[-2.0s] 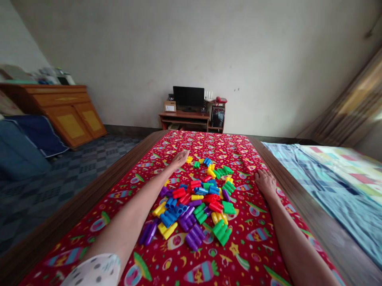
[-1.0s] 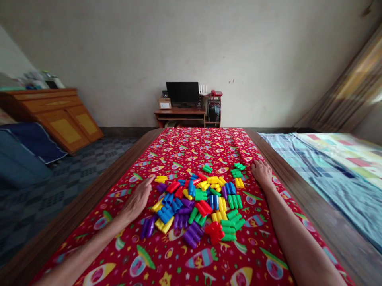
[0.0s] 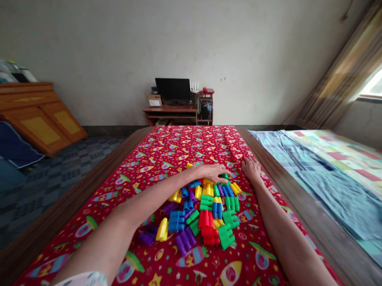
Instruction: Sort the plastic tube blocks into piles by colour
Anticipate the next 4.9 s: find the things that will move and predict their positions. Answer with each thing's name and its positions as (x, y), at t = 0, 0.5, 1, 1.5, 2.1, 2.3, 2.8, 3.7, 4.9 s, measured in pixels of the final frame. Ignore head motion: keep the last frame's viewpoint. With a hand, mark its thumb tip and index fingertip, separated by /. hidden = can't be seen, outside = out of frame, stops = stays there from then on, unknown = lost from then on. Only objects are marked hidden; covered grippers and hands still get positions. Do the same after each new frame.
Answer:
pile of mixed-colour tube blocks: (200, 208) (200, 194) (196, 195) (197, 193) (195, 196) (193, 192) (193, 199) (190, 201) (190, 201)
yellow tube block: hidden hidden hidden hidden hidden hidden hidden (195, 179) (250, 158)
left hand: (225, 184)/(229, 179) (238, 251)/(246, 237) (187, 263)/(205, 246) (166, 194)/(175, 177) (167, 183)/(170, 169) (170, 163)/(179, 159) (167, 184)/(175, 171) (165, 173)/(170, 170) (165, 173)/(170, 171)
right hand: (244, 162)/(242, 161) (244, 162)/(242, 161) (243, 162)/(242, 161) (231, 155)/(229, 152) (208, 164)/(200, 161) (209, 153)/(202, 155) (222, 175)/(215, 169) (199, 178)/(195, 177) (197, 175)/(198, 173)

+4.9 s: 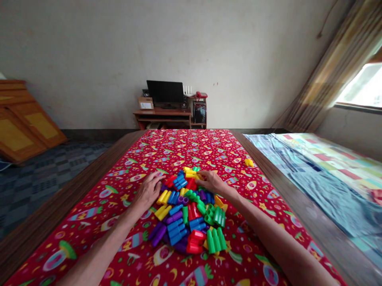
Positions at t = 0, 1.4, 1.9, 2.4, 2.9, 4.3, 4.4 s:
yellow tube block: (195, 176) (245, 163) (245, 163) (245, 163) (245, 163) hidden hidden
yellow tube block: (190, 172) (189, 174) (230, 156) (241, 161) (241, 161) hidden hidden
yellow tube block: (220, 203) (220, 203) (220, 203) (220, 203) (220, 203) (239, 163) hidden
right hand: (196, 182)/(196, 180) (193, 181)/(186, 172) (231, 159)/(227, 158) (220, 164)/(217, 165) (198, 185)/(197, 181) (240, 159)/(236, 159) (225, 161)/(222, 164)

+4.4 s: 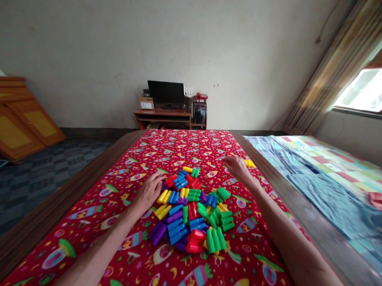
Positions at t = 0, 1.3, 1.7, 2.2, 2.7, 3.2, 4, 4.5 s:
yellow tube block: (187, 169) (237, 170) (237, 169) (237, 169) (237, 169) (237, 169) (237, 169) hidden
yellow tube block: (184, 192) (184, 192) (184, 192) (194, 183) (222, 165) (240, 165) hidden hidden
yellow tube block: (164, 196) (164, 196) (165, 196) (158, 189) (156, 184) (160, 180) (238, 160) hidden
left hand: (160, 181)/(166, 179) (161, 181)/(167, 180) (165, 195)/(164, 194) (167, 191)/(166, 193) (165, 186)/(163, 182) (164, 183)/(163, 178) (187, 216)/(192, 208) (200, 227)/(209, 213)
right hand: (225, 162)/(221, 165) (234, 160)/(230, 160) (188, 197)/(186, 195) (194, 183)/(195, 184) (223, 161)/(222, 163) (237, 157)/(233, 157) (242, 161)/(237, 158) (226, 170)/(217, 169)

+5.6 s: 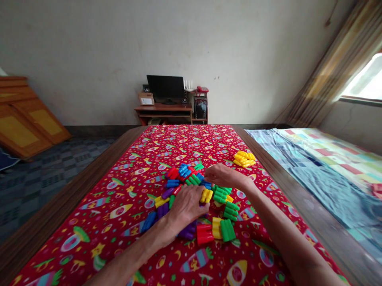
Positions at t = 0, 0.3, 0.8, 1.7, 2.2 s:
yellow tube block: (207, 195) (198, 180) (240, 149) hidden hidden
yellow tube block: (161, 201) (161, 201) (162, 202) (174, 191) (225, 154)
left hand: (205, 203)/(204, 193) (198, 186)/(198, 176) (163, 199)/(159, 196) (179, 180)/(175, 182) (212, 213)/(217, 200)
right hand: (207, 180)/(210, 185) (204, 184)/(196, 179) (241, 151)/(240, 148) (184, 193)/(178, 186) (226, 151)/(222, 151)

